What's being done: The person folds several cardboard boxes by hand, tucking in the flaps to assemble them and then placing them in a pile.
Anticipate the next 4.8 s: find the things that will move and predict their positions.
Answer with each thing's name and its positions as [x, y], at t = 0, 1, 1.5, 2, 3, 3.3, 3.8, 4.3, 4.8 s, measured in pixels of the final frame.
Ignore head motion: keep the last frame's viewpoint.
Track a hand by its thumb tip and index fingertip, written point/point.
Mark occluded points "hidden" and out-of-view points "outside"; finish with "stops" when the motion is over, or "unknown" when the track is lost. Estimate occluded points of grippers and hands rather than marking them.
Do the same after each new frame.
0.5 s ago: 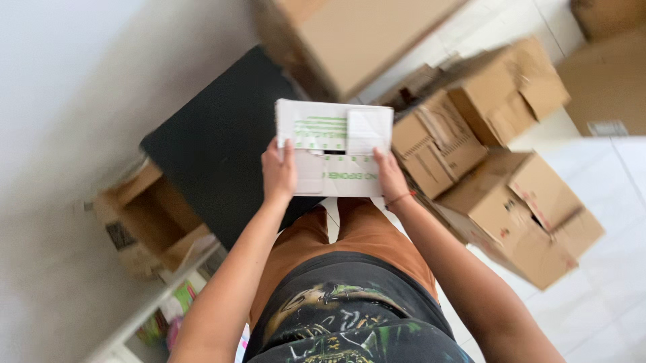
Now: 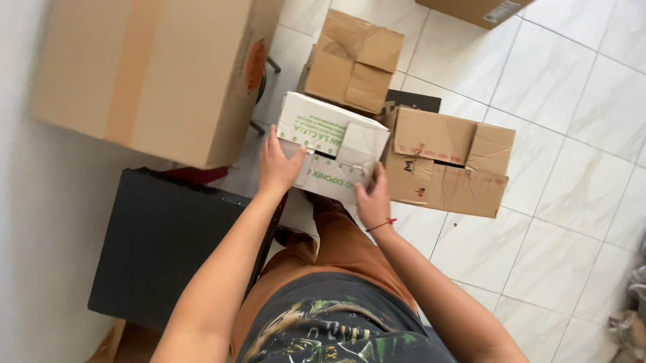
brown Trio Pepas cardboard box: [447, 163] [447, 163] [447, 163] [447, 163] [534, 183] [379, 221] [179, 319] [180, 294] [189, 272]
left hand: [305, 150]/[272, 128] [258, 219]/[232, 187] [320, 246]/[305, 215] [425, 198]/[406, 176] [510, 225]/[465, 186] [339, 319]/[275, 296] outside [170, 338]/[123, 336] [156, 291]/[141, 279]
right hand: [356, 185]/[378, 160] [348, 193]/[336, 169] [460, 249]/[478, 226] [504, 215]/[514, 198] [641, 235]/outside [506, 269]/[524, 210] [202, 298]/[219, 266] [220, 284]/[169, 263] [218, 300]/[184, 282]

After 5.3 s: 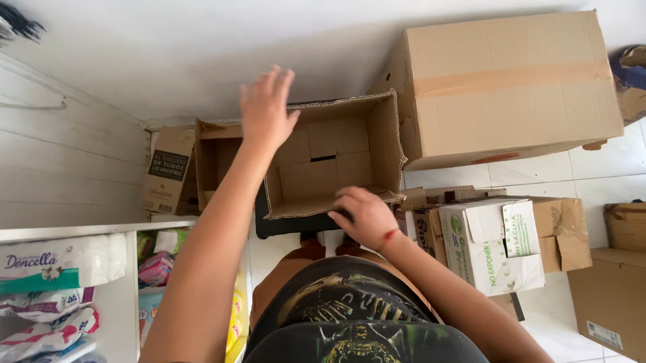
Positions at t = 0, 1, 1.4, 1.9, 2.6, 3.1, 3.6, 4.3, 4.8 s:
brown Trio Pepas cardboard box: [331, 156] [326, 150] [321, 156] [318, 162] [317, 142] [328, 126] [303, 101] [519, 83] [494, 85]
left hand: [296, 110]/[292, 72] [208, 124]/[232, 104] [273, 178]/[258, 149] [288, 226]/[276, 170] [279, 215]/[255, 191] [258, 196]/[241, 162] [219, 127]/[214, 126] [367, 149]/[358, 138] [296, 185]/[294, 179]
right hand: [332, 214]/[335, 206] [428, 98]/[409, 90] [376, 151]/[397, 122] [356, 161]/[352, 116] [374, 70]/[383, 55] [383, 155]/[374, 145] [334, 182]/[373, 162] [480, 144]/[480, 139] [458, 155]/[465, 153]

